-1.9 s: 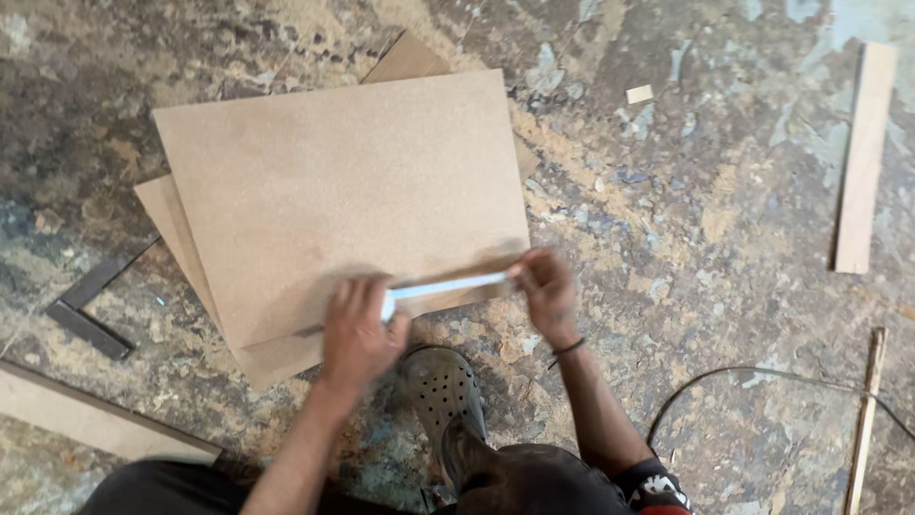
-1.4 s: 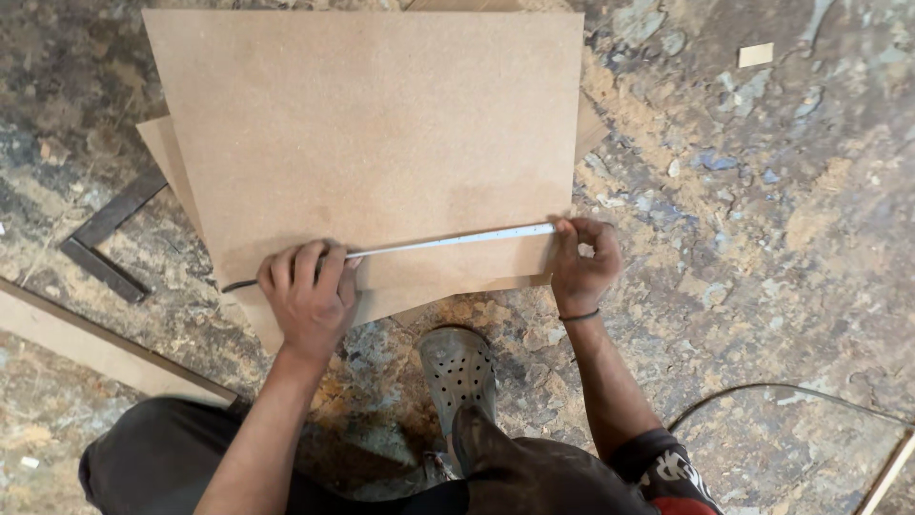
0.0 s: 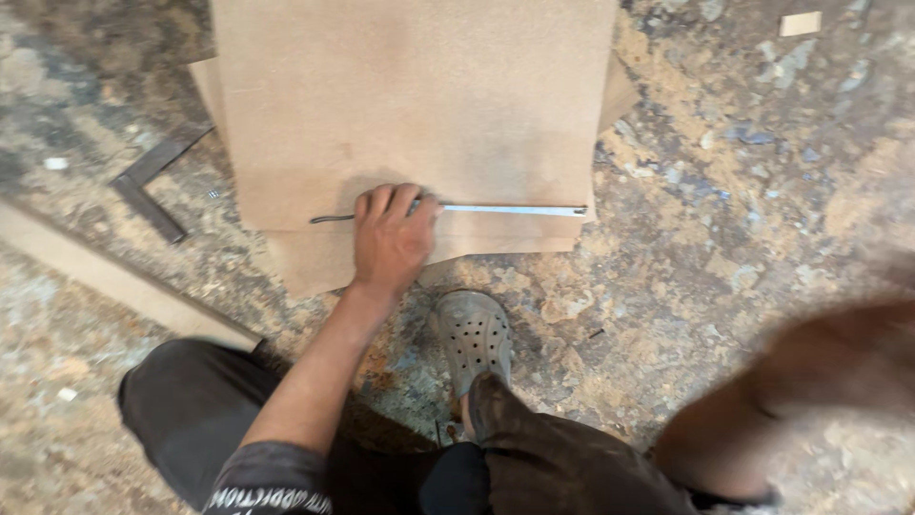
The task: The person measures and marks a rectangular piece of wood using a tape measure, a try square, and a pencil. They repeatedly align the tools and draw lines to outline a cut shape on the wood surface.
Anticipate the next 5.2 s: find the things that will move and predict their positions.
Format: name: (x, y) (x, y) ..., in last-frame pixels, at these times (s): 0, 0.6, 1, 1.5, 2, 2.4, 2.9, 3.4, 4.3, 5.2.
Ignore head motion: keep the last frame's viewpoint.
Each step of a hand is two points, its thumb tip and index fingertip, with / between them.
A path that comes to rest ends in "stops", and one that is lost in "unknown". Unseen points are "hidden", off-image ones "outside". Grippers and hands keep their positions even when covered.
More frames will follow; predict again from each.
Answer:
blue and white tape measure: (433, 209) (450, 214) stops
purple pencil: hidden (603, 258) (598, 266) (597, 268) (592, 267) (597, 267) (600, 266) (601, 270) (583, 249) (576, 250)
right hand: (874, 294)/outside (563, 222)/(575, 212) (565, 232)/(576, 224) (564, 238)/(575, 224) (555, 244)/(576, 216) (564, 232)/(574, 216) (568, 229)/(577, 218) (556, 239)/(561, 241) (540, 235)/(544, 231) (532, 235)/(539, 233)

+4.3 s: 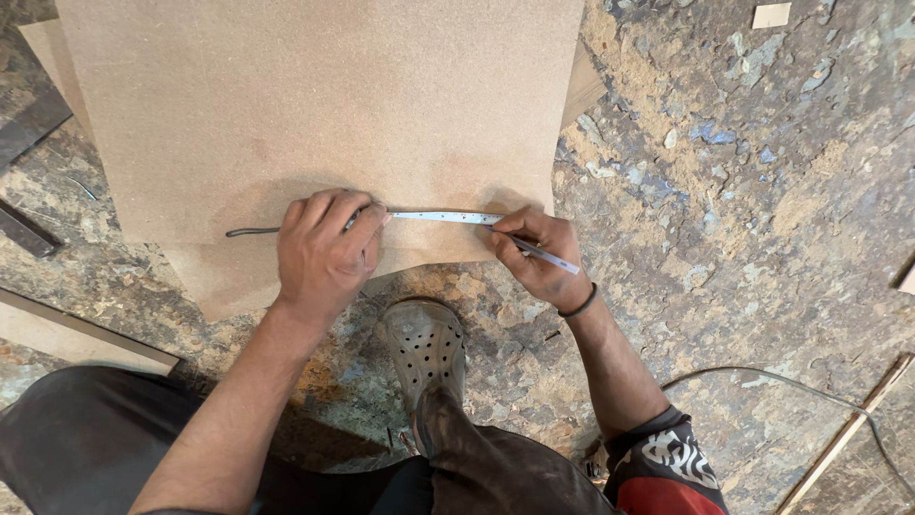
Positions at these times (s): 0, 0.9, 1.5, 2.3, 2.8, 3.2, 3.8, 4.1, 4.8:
blue and white tape measure: (395, 215) (396, 216) (395, 225) (348, 259) (354, 214) (371, 208) (251, 181) (257, 180) (262, 181)
purple pencil: (540, 253) (534, 255) (572, 259) (375, 265) (405, 226) (421, 220) (277, 150) (280, 151) (289, 136)
left hand: (380, 211)/(379, 209) (380, 211)/(380, 213) (382, 216)/(387, 220) (319, 242)/(339, 250) (150, 152)/(146, 172) (288, 196)/(281, 178) (343, 214)/(336, 190) (349, 219)/(345, 199) (347, 218)/(345, 191)
right hand: (496, 238)/(500, 232) (488, 239)/(495, 236) (528, 240)/(520, 240) (343, 282)/(326, 240) (371, 224)/(375, 203) (383, 215)/(386, 193) (239, 163)/(232, 163) (251, 167)/(241, 164) (243, 140)/(233, 136)

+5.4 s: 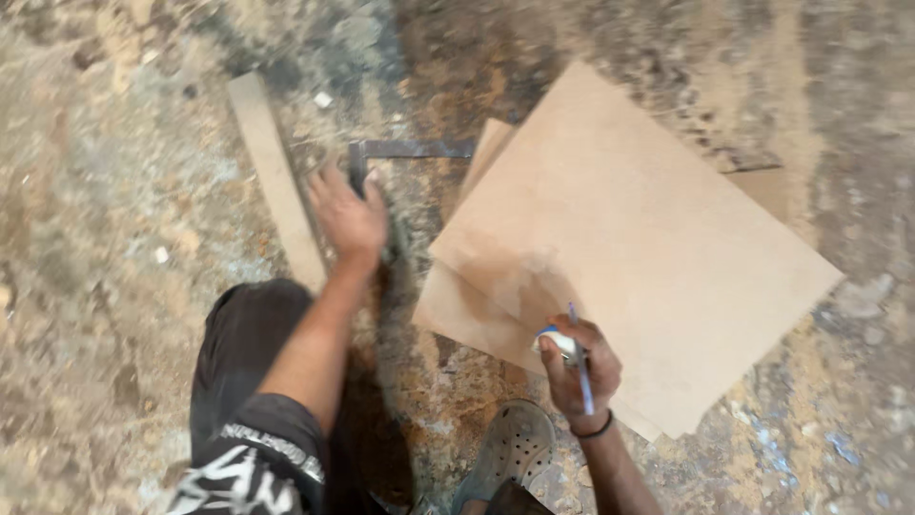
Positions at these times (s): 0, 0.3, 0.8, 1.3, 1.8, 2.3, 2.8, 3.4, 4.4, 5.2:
blue and white tape measure: (558, 345) (622, 438) (634, 514) hidden hidden hidden hidden hidden hidden (610, 481)
purple pencil: (580, 360) (632, 472) outside (679, 491) (673, 484) (642, 498) (632, 477) (638, 475) (699, 429) (612, 336)
metal try square: (386, 152) (345, 170) (423, 236) (608, 394) (607, 387) (608, 384) (609, 385) (607, 383) (563, 318) (523, 255)
left hand: (370, 171)/(328, 136) (331, 184)/(310, 151) (408, 284)/(413, 254) (540, 414)/(571, 406) (540, 408)/(570, 399) (540, 407)/(567, 398) (540, 408)/(568, 399) (544, 403)/(559, 400) (529, 368)/(530, 342) (509, 295)/(512, 310)
right hand: (542, 339)/(561, 328) (623, 429)/(629, 421) (660, 486)/(670, 485) (677, 446)/(690, 445) (665, 443)/(678, 440) (645, 459)/(645, 443) (627, 445)/(629, 433) (636, 434)/(626, 429) (700, 402)/(700, 386) (599, 311)/(602, 297)

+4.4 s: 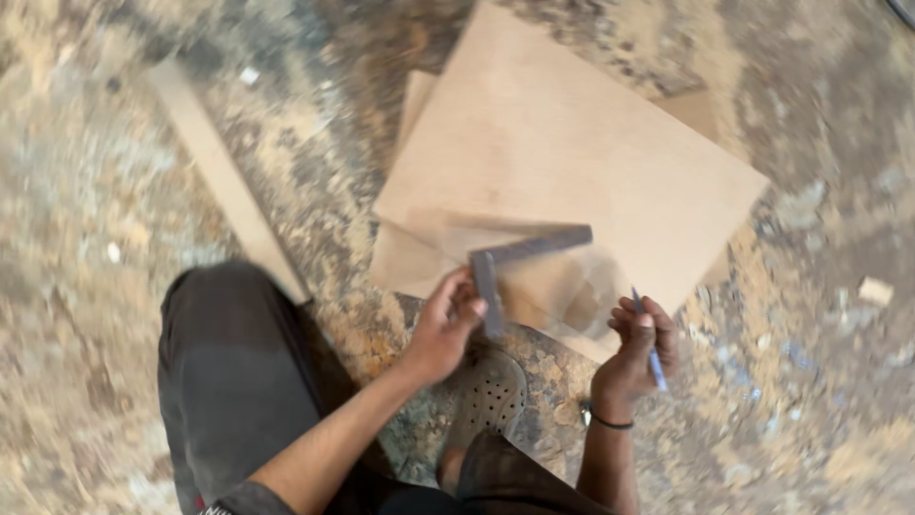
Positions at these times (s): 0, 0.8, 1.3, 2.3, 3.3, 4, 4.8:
purple pencil: (649, 340) (558, 263) (556, 264) (556, 263) (483, 154) (466, 152) (462, 191)
metal try square: (512, 255) (472, 202) (474, 202) (466, 196) (465, 196) (466, 202) (476, 178)
rectangular tan MDF board: (560, 193) (560, 193) (560, 193) (560, 193) (530, 149) (519, 148) (517, 154)
left hand: (482, 306)/(483, 283) (457, 240)/(464, 256) (458, 237)/(465, 261) (450, 229)/(457, 250) (452, 224)/(449, 254) (452, 226)/(454, 257) (447, 231)/(452, 255)
right hand: (648, 315)/(647, 300) (542, 242)/(546, 229) (540, 243)/(545, 231) (539, 244)/(544, 232) (455, 170)/(461, 171) (434, 165)/(438, 169) (448, 204)/(448, 202)

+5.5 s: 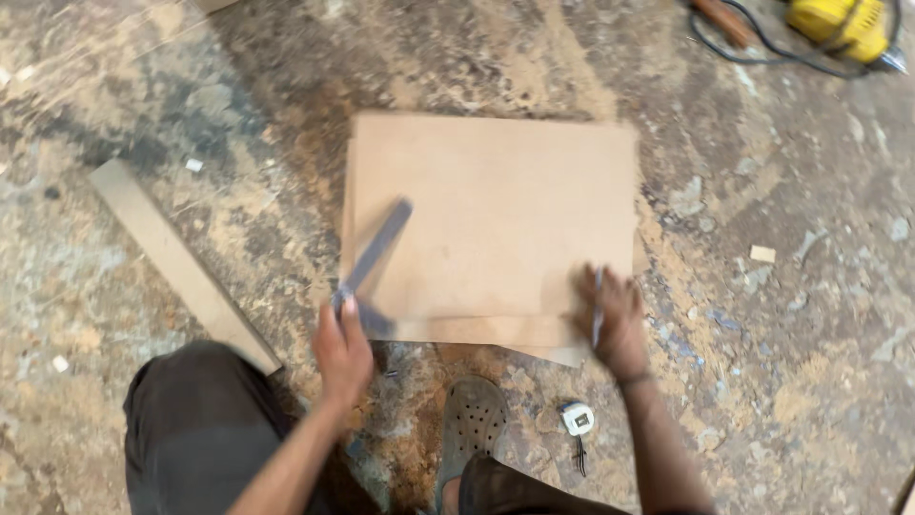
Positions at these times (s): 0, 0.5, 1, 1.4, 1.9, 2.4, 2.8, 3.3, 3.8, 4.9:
blue and white tape measure: (578, 419) (579, 423) (580, 426) (574, 392) (521, 381) (481, 335) stops
purple pencil: (596, 308) (565, 297) (587, 433) (609, 416) (581, 379) (595, 350) (585, 351) (604, 374) stops
metal try square: (366, 272) (396, 315) (425, 275) (456, 265) stops
rectangular tan MDF board: (493, 217) (461, 223) stops
left hand: (350, 297)/(359, 298) (383, 356)/(391, 360) (398, 294)/(402, 301) (483, 331)/(471, 297) (553, 398)/(550, 364) (478, 340)/(478, 323) (496, 341)/(496, 333) (494, 342)/(495, 337) stops
right hand: (561, 306)/(580, 266) (529, 278)/(555, 263) (561, 395)/(586, 385) (601, 386)/(586, 369) (544, 378)/(552, 367) (567, 325)/(574, 322) (562, 339)/(567, 329) (581, 356)/(573, 347) (565, 354)/(566, 343) (571, 359)/(569, 349)

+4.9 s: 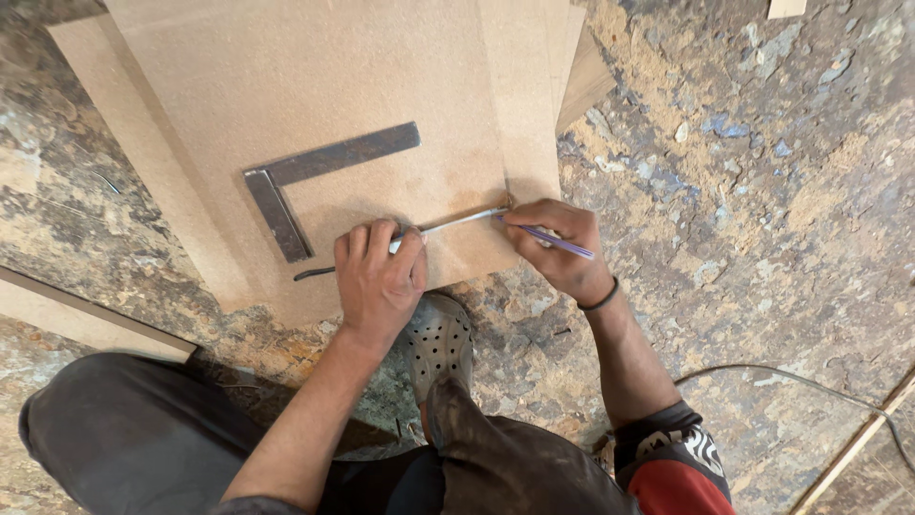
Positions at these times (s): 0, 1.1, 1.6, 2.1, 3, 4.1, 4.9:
blue and white tape measure: (405, 239) outside outside outside outside outside (477, 292)
purple pencil: (552, 240) outside outside outside outside outside (506, 268)
left hand: (418, 242)/(414, 238) outside outside outside outside outside (501, 291)/(482, 241)
right hand: (517, 233)/(513, 222) outside outside outside outside outside (483, 267)/(490, 237)

